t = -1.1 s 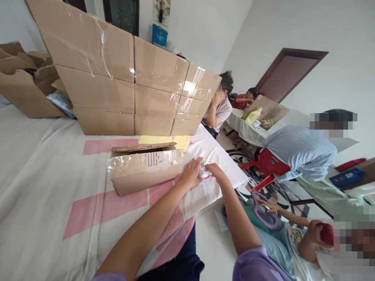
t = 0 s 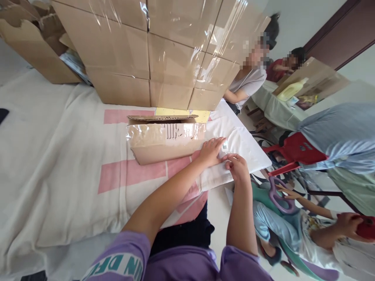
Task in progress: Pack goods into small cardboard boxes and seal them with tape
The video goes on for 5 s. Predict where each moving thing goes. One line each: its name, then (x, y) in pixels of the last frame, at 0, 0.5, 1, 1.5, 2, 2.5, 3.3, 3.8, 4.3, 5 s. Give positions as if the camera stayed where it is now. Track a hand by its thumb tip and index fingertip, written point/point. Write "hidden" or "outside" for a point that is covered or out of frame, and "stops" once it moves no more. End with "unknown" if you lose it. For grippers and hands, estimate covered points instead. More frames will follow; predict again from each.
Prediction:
left hand: (224, 158)/(227, 139) (225, 157)/(227, 140) (227, 158)/(227, 140) (227, 158)/(227, 140) (228, 158)/(227, 140) (227, 157)/(226, 140) (224, 158)/(226, 140) (224, 158)/(226, 139) (229, 154)/(230, 144) (222, 149)/(221, 153)

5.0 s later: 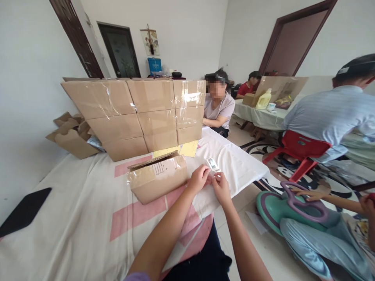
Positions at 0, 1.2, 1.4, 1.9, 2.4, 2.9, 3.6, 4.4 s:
left hand: (208, 169)/(209, 173) (210, 175)/(212, 176) (205, 176)/(208, 176) (159, 185)/(160, 184) (151, 163)/(151, 165) (147, 169)/(146, 170) (150, 168)/(149, 166) (149, 174)/(150, 170)

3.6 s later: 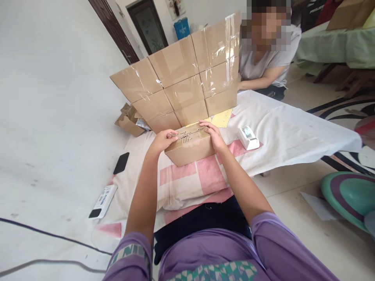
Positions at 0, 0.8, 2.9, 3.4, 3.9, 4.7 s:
small taped cardboard box with printed marks: (190, 144) (190, 144) (243, 96) stops
small cardboard box with notched flaps: (129, 124) (129, 124) (129, 124) (124, 119) (124, 127) (165, 132)
white plastic pouch: (142, 124) (142, 124) (142, 124) (138, 118) (127, 147) (167, 165)
left hand: (178, 138)/(177, 136) (178, 143)/(179, 140) (141, 134)/(131, 134) (137, 124)/(121, 127) (134, 149)/(113, 144) (167, 136)/(152, 124)
right hand: (206, 130)/(201, 127) (205, 130)/(200, 128) (159, 126)/(156, 123) (136, 129)/(137, 122) (128, 151)/(118, 154) (165, 160)/(169, 160)

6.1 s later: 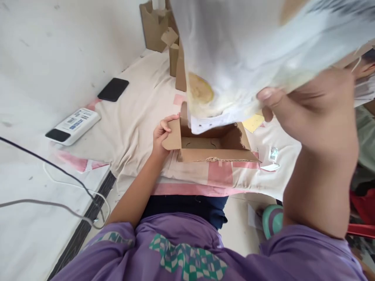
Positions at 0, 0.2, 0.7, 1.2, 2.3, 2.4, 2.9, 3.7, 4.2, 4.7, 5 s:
small cardboard box with notched flaps: (212, 146) (214, 143) (215, 142) (219, 138) (234, 161) (234, 161) (234, 155) stops
white plastic pouch: (252, 59) (208, 131) (208, 132) (207, 135) (235, 161) stops
left hand: (170, 129)/(167, 134) (172, 131)/(169, 135) (173, 131)/(170, 134) (180, 133)/(174, 136) (185, 135)/(181, 137) (183, 136)/(178, 131) (194, 157)/(200, 146) (197, 163)/(202, 142) stops
right hand: (249, 99)/(259, 119) (228, 135)/(239, 141) (228, 131)/(225, 135) (228, 134)/(218, 138) (230, 155)/(218, 150) (261, 147)/(254, 137) (277, 166)/(257, 147) (281, 179)/(262, 160) stops

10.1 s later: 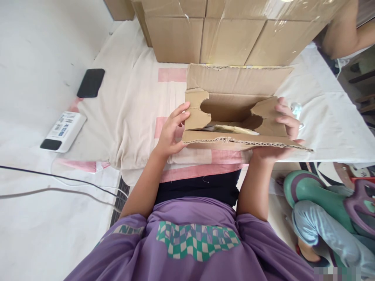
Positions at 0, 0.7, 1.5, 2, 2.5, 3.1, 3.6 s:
small cardboard box with notched flaps: (234, 119) (233, 119) (215, 119) (215, 116) (213, 116) (207, 121) (206, 118)
left hand: (188, 148)/(188, 114) (189, 145)/(188, 112) (188, 130)/(187, 107) (189, 130)/(185, 103) (183, 127)/(187, 114) (201, 107)/(202, 110) (203, 116)/(209, 114)
right hand: (303, 143)/(275, 122) (301, 141)/(273, 122) (290, 132)/(272, 117) (278, 123)/(282, 115) (273, 125)/(289, 106) (270, 126)/(262, 121) (258, 130)/(252, 125)

